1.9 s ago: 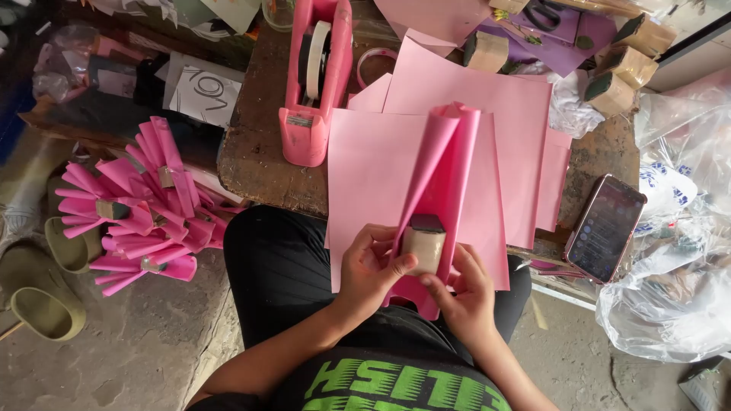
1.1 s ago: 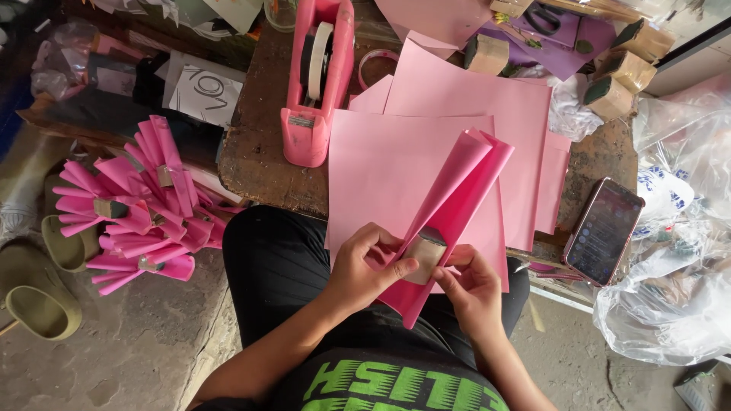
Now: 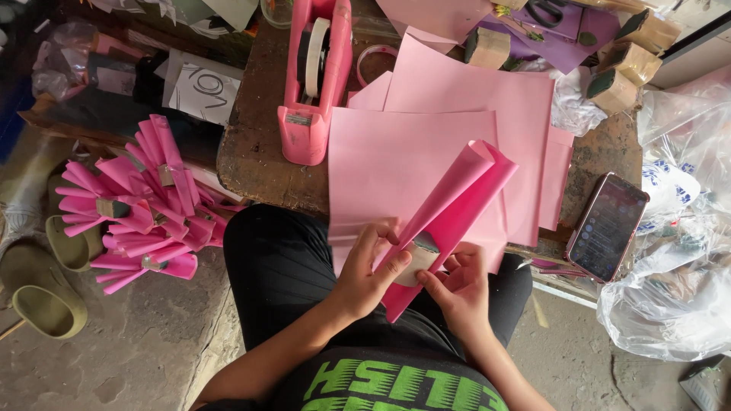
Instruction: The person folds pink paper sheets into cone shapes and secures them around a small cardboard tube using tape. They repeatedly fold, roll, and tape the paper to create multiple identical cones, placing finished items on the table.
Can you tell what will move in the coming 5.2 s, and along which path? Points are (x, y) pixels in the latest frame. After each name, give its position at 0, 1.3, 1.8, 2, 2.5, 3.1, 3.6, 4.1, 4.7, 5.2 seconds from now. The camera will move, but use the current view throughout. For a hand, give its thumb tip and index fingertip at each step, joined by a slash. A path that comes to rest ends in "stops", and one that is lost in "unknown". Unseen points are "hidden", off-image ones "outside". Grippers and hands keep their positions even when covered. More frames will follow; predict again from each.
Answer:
folded pink paper wrap with brown taped block: (436, 234) (442, 227) (443, 223) (435, 225) (421, 228) (413, 226) (410, 231) (380, 228) (299, 197) (264, 171)
left hand: (406, 253)/(399, 247) (410, 263)/(400, 251) (404, 258)/(403, 246) (403, 259)/(401, 248) (395, 253)/(393, 249) (414, 266)/(396, 256) (330, 247)/(306, 204) (284, 240)/(273, 257) (252, 137)/(243, 131) (314, 229)/(306, 238)
right hand: (423, 276)/(448, 256) (434, 272)/(442, 257) (446, 265)/(442, 263) (444, 254)/(440, 256) (428, 255)/(435, 249) (402, 275)/(438, 240) (435, 265)/(455, 239) (414, 258)/(424, 225) (324, 221)/(322, 187) (326, 207)/(320, 173)

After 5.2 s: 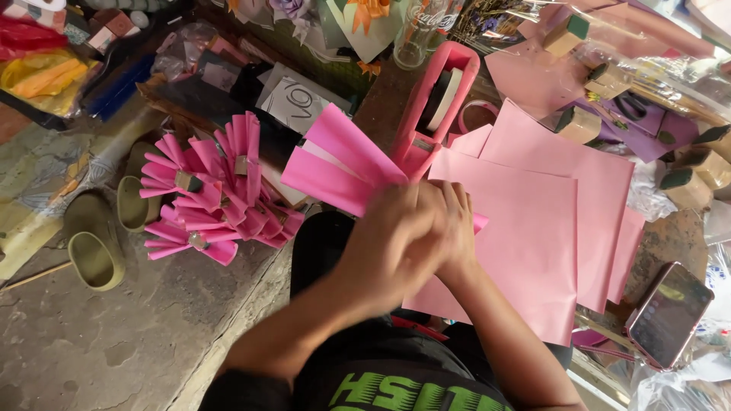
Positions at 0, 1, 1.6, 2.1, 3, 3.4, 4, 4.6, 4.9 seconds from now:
folded pink paper wrap with brown taped block: (371, 180) (372, 217) (345, 250) (469, 224) (514, 207) (508, 205) (489, 214) (488, 190) (508, 235)
left hand: (451, 234)/(437, 241) (375, 248)/(378, 248) (411, 173)/(425, 168) (417, 194)/(411, 194) (498, 263)/(493, 263) (505, 250)/(491, 252) (478, 257)/(464, 233) (488, 233)/(483, 204) (494, 283)/(490, 250)
right hand: (416, 225)/(419, 194) (394, 260)/(411, 224) (382, 291)/(393, 250) (487, 281)/(501, 238) (499, 257)/(547, 245) (503, 240)/(539, 243) (463, 292)/(507, 255) (517, 259)/(522, 239) (490, 276)/(510, 267)

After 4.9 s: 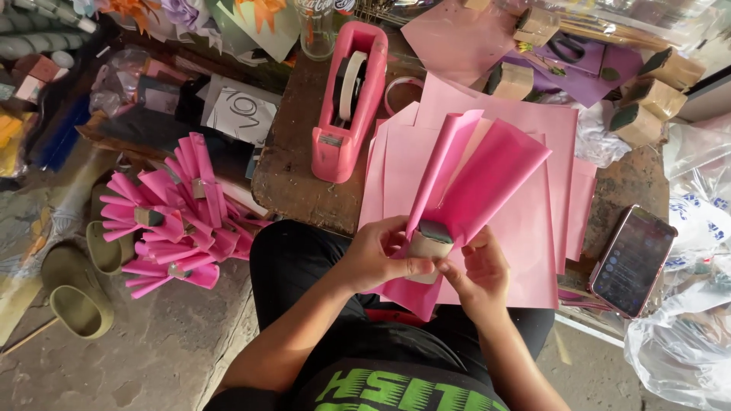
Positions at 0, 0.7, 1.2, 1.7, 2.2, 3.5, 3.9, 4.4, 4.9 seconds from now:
folded pink paper wrap with brown taped block: (445, 217) (436, 212) (378, 154) (395, 165) (388, 167) (387, 153) stops
left hand: (433, 271)/(429, 236) (429, 258)/(422, 213) (394, 164)/(374, 171) (380, 181)/(371, 146) (361, 177)/(362, 158) (472, 267)/(479, 240) (459, 223)/(458, 195) (458, 217)/(459, 193) (455, 219)/(457, 193)
right hand: (434, 263)/(454, 249) (436, 271)/(450, 237) (466, 261)/(472, 254) (596, 282)/(588, 276) (660, 292)/(653, 268) (595, 315)/(589, 313) (592, 313)/(584, 312) (669, 294)/(664, 284) (531, 303)/(550, 303)

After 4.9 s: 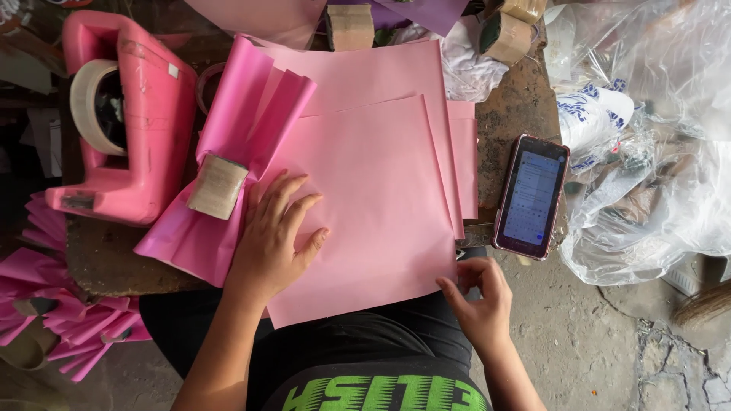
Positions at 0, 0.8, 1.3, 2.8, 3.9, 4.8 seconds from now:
pink paper sheet: (354, 209) (371, 213) (358, 222) (373, 216) stops
left hand: (326, 228)/(317, 199) (389, 191)/(391, 175) (381, 180)/(370, 122) (378, 163)/(374, 128) (381, 170)/(385, 135) (383, 164)/(390, 149)
right hand: (440, 279)/(459, 272) (452, 267)/(478, 253) (407, 275)/(406, 272) (439, 267)/(466, 251) (459, 249)/(456, 257) (489, 297)/(477, 275)

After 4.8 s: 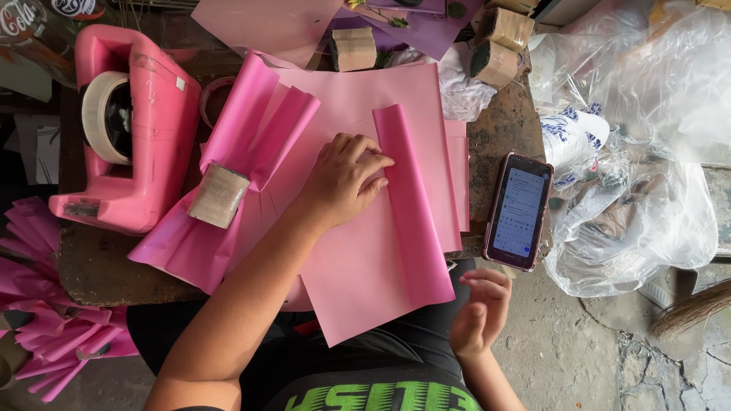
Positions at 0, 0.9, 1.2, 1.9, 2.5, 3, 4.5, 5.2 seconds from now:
left hand: (381, 179)/(388, 164) (383, 186)/(389, 162) (386, 186)/(391, 146) (386, 198)/(394, 140) (382, 196)/(398, 148) (381, 196)/(406, 157) (381, 192)/(401, 172) (389, 198)/(404, 172)
right hand: (483, 308)/(471, 287) (420, 297)/(444, 260) (436, 275)/(462, 264) (420, 325)/(481, 283) (433, 285)/(425, 287) (416, 296)/(411, 291) (448, 310)/(454, 289) (443, 280)/(462, 266)

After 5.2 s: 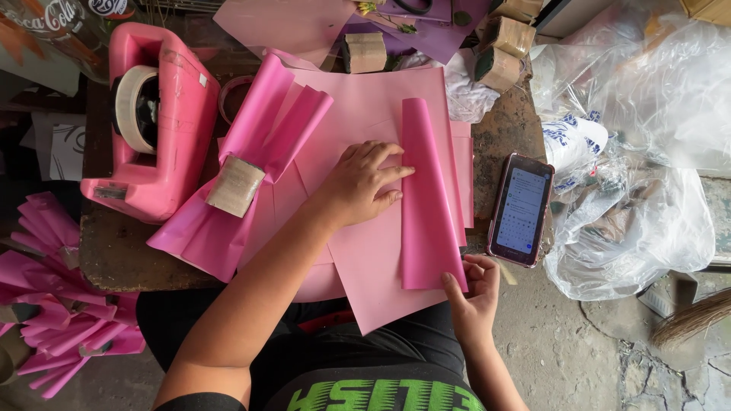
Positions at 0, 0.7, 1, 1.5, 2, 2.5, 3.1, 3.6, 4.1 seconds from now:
pink paper sheet: (391, 223) (390, 225) (395, 222) (389, 224) (407, 218) (389, 219) (388, 219) (389, 220) (406, 214)
left hand: (396, 194)/(411, 170) (396, 195)/(408, 172) (399, 192)/(411, 171) (391, 193)/(412, 150) (383, 191)/(397, 171) (399, 197)/(404, 158) (396, 196)/(413, 169) (396, 197)/(410, 169) (431, 205)/(411, 174)
right hand: (448, 275)/(466, 262) (430, 280)/(451, 265) (435, 276)/(459, 266) (419, 295)/(469, 262) (466, 272)/(503, 256) (455, 258)/(452, 259) (429, 303)/(441, 269) (433, 278)/(454, 266) (416, 279)/(416, 275)

